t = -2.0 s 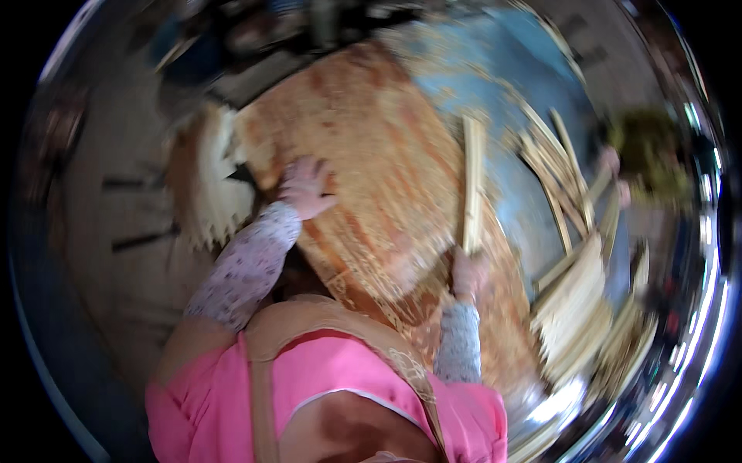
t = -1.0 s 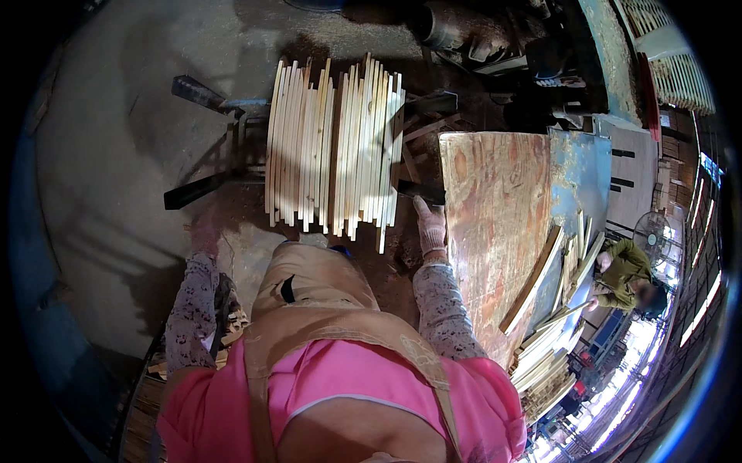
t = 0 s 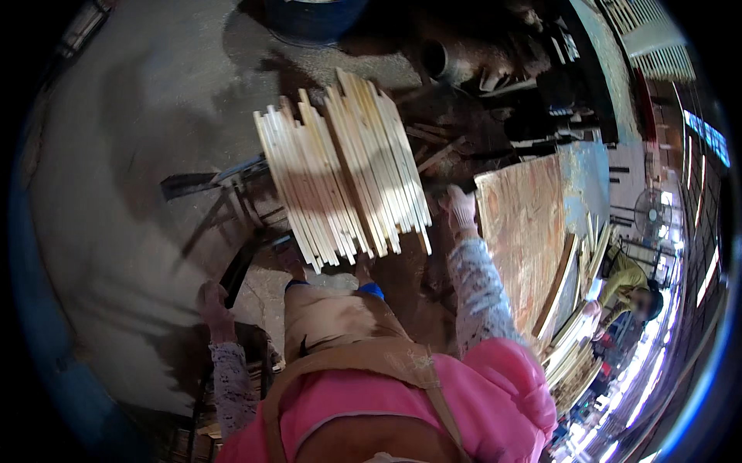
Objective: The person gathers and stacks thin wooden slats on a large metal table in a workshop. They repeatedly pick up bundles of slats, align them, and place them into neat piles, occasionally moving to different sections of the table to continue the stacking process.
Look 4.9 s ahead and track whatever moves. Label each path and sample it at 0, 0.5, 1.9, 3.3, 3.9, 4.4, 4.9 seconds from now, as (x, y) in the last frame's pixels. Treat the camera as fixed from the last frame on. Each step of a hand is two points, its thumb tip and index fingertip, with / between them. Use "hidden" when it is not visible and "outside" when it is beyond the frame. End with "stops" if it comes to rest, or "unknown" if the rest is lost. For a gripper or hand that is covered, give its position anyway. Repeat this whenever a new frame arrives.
metal rack loaded with wooden slats: (344, 174) (300, 134) (324, 134) stops
left hand: (210, 282)/(220, 293) (211, 287)/(221, 295) (373, 218)/(364, 197) (338, 234)/(333, 233) (347, 217)/(333, 209) (352, 208)/(344, 197) (359, 196)/(354, 183)
right hand: (452, 183)/(454, 179) (397, 83)/(402, 83) (408, 172)/(427, 169) (401, 178)/(406, 162) (402, 215)/(411, 210) (395, 197)/(413, 193) (407, 178)/(413, 174)

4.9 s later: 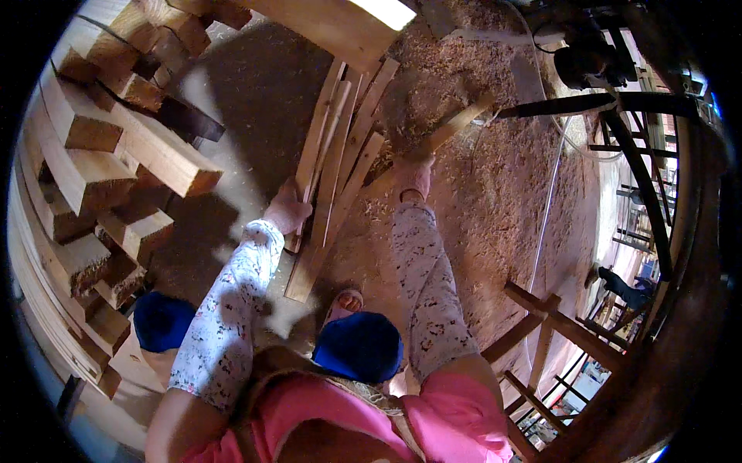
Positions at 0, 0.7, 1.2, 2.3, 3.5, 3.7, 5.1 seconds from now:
wide tan wooden slat: hidden hidden (340, 234) (233, 424) (592, 354) (588, 366) (579, 355)
long reddish wooden slat: (330, 185) (350, 181) (359, 215) (267, 440) (571, 406) stops
short pale wooden slat: hidden hidden (336, 235) outside (588, 377) stops
pale slat with dark stain: hidden hidden (336, 235) outside (599, 372) stops
plain beige wooden slat: hidden hidden (335, 242) (244, 461) (562, 401) stops
left hand: (303, 206)/(295, 180) (330, 200)/(321, 190) (343, 215)/(338, 212) (245, 456)/(246, 428) (569, 374)/(562, 373) (565, 384)/(553, 383) (595, 352)/(617, 308)
right hand: (402, 158)/(412, 151) (340, 205)/(337, 206) (354, 215)/(336, 224) (246, 453)/(232, 419) (557, 413)/(559, 407) (572, 394)/(565, 379) (547, 393)/(545, 379)

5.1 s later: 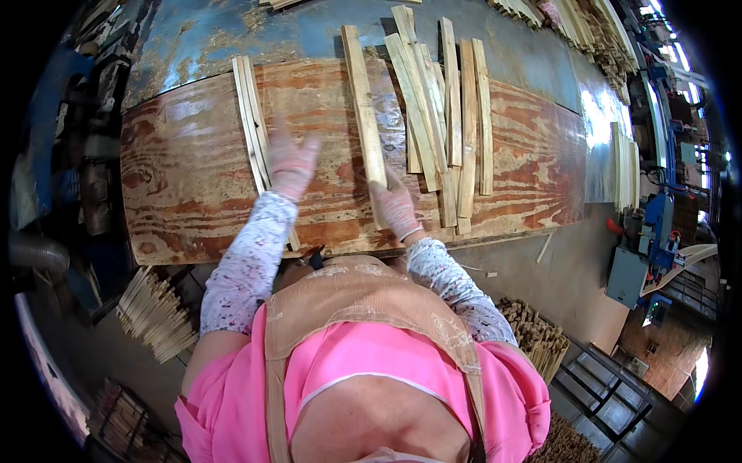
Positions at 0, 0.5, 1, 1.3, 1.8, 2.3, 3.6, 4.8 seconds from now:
narrow pale wooden slat: (485, 116) (485, 116) (485, 116) (485, 116) (485, 116) (485, 116) (506, 127) (504, 140)
bundle of thin pale slats: (257, 145) (257, 145) (257, 145) (257, 145) (271, 149) (244, 165) (238, 165) (239, 177)
wide tan wooden slat: (366, 125) (262, 144) (340, 160) (310, 121) (277, 155) (247, 176) stops
long reddish wooden slat: (468, 133) (468, 133) (468, 133) (468, 133) (468, 133) (468, 133) (468, 133) (325, 141)
left hand: (320, 136)/(277, 112) (272, 146)/(260, 152) (326, 173)/(323, 164) (248, 174)/(239, 166) (264, 187)/(257, 155) (241, 206)/(218, 190) (256, 228)/(216, 215) (332, 178)/(329, 175)
right hand: (371, 185)/(381, 169) (388, 172)/(397, 153) (355, 162)/(342, 131) (331, 145)/(338, 136) (282, 181)/(296, 161) (439, 142)/(457, 133) (496, 184)/(513, 175) (417, 151)/(439, 133)

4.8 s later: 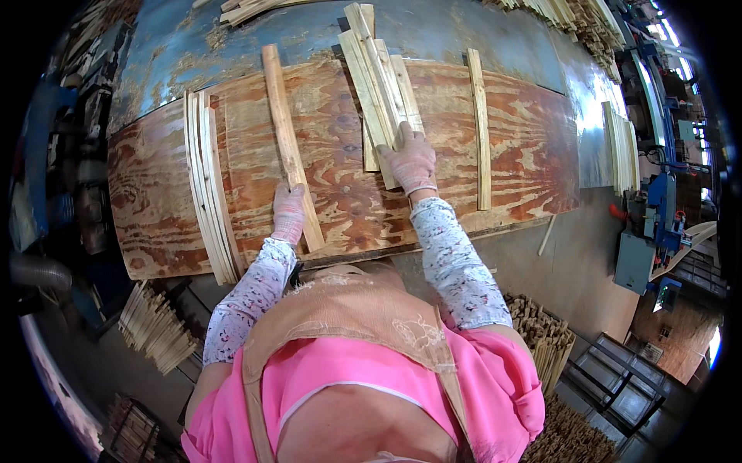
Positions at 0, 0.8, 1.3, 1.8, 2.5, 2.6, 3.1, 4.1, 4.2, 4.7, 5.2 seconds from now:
pale slat with dark stain: (380, 81) (451, 103) stops
flat light wooden slat: hidden (359, 104) (356, 108) (189, 150) hidden hidden hidden hidden hidden hidden hidden
yellowish wooden slat: (369, 127) (369, 127) (369, 127) (368, 84) (341, 102) (311, 114) (153, 209) (187, 195) (185, 199) hidden hidden
thick pale wooden slat: hidden hidden hidden hidden (362, 118) (362, 118) (379, 119) (439, 126) (435, 127) (305, 118) (187, 201)
left hand: (300, 184)/(298, 181) (300, 182)/(295, 170) (293, 192)/(273, 175) (188, 197)/(183, 207) (188, 180)/(170, 157) (191, 174)/(173, 147) (164, 224)/(162, 230) (227, 216)/(190, 202) (225, 217)/(191, 204) (297, 173)/(283, 160) (173, 210)/(208, 207)
right hand: (384, 148)/(407, 127) (361, 173)/(388, 156) (387, 181)/(386, 173) (371, 132)/(388, 118) (343, 132)/(345, 119) (328, 143)/(329, 126) (399, 178)/(417, 154) (452, 192)/(458, 179) (447, 194)/(457, 179) (327, 210)/(336, 183) (371, 183)/(375, 166)

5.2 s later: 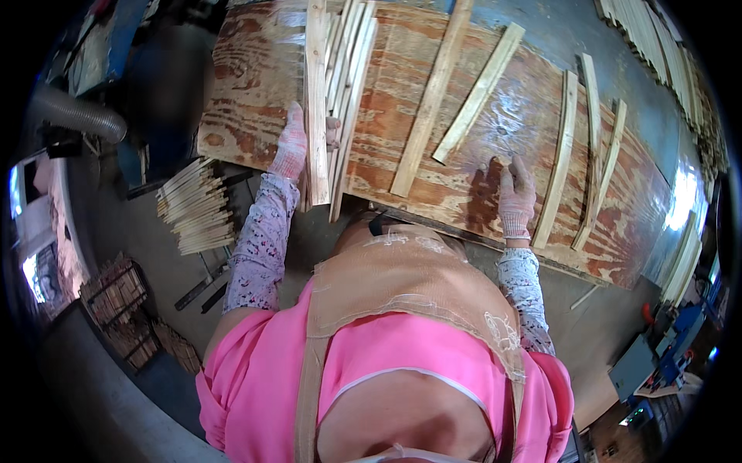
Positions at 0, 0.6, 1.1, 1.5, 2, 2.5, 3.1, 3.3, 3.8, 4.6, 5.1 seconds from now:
bundle of thin pale slats: (349, 98) (349, 98) (346, 107) (338, 108) (337, 114) (353, 105) (352, 104) (344, 98) stops
long reddish wooden slat: (432, 93) (432, 93) (432, 93) (432, 93) (432, 93) (432, 93) (432, 93) (432, 93) (427, 89) (425, 97) (447, 99)
short pale wooden slat: (479, 94) (479, 94) (479, 94) (479, 94) (479, 94) (479, 94) (479, 94) (479, 94) (483, 83) (492, 114) (427, 128)
thick pale wooden slat: (317, 98) (299, 98) (311, 113) (278, 106) (347, 96) (379, 102) (367, 99) (370, 94) (370, 94) hidden hidden
left hand: (292, 101)/(331, 115) (289, 124)/(288, 124) (325, 132)/(317, 128) (294, 119)/(292, 116) (316, 131)/(310, 120) (299, 134)/(308, 129) (324, 132)/(313, 124) (350, 128)/(309, 104) (418, 149)/(407, 112) (420, 134)/(427, 121) (424, 128)/(427, 94)
right hand: (504, 171)/(513, 158) (453, 166)/(460, 148) (355, 147)/(372, 128) (332, 150)/(339, 129) (337, 144)/(352, 128) (366, 155)/(394, 130) (360, 161)/(388, 131) (383, 156)/(399, 129) (461, 134)/(490, 115) (495, 153)/(478, 141) (488, 182)/(484, 156)

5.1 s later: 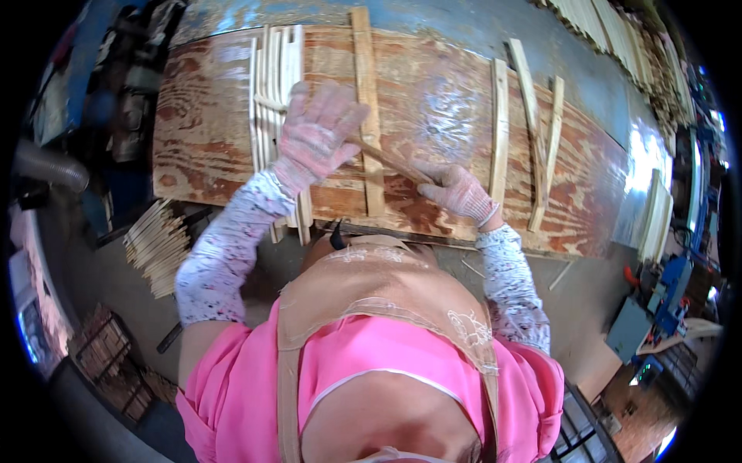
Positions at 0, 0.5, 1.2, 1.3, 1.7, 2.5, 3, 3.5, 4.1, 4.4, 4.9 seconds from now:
narrow pale wooden slat: (551, 154) (551, 154) (551, 154) (551, 154) (551, 154) (551, 154) (555, 154) (539, 212) (483, 441) hidden hidden
long reddish wooden slat: (369, 111) (366, 106) (380, 125) (384, 127) (386, 120) (378, 129) (389, 130) (423, 148) (505, 221) (503, 218) (498, 234)
short pale wooden slat: (354, 142) (239, 156) hidden hidden hidden hidden hidden hidden hidden hidden hidden
pale slat with dark stain: (532, 118) (532, 118) (532, 118) (532, 118) (532, 118) (532, 118) (547, 149) (552, 209) (491, 443) hidden hidden
plain beige wooden slat: (500, 139) (500, 139) (500, 139) (499, 151) (472, 130) (576, 184) (572, 198) stops
left hand: (350, 143)/(349, 110) (237, 156)/(234, 158) (398, 151)/(393, 147) (398, 151)/(391, 144) (395, 148)/(390, 143) (385, 146)/(387, 156) (383, 145)/(397, 153) (435, 172)/(429, 167) (490, 222)/(489, 211) (495, 224)/(496, 212) (463, 212)/(474, 203)
right hand: (423, 184)/(417, 159) (363, 168)/(391, 133) (471, 190)/(474, 168) (496, 186)/(494, 162) (474, 138)/(466, 128) (554, 184)/(564, 181) (525, 211)/(546, 200) (504, 266)/(524, 252) (470, 426)/(465, 434) (483, 365)/(489, 365) (499, 246)/(518, 227)

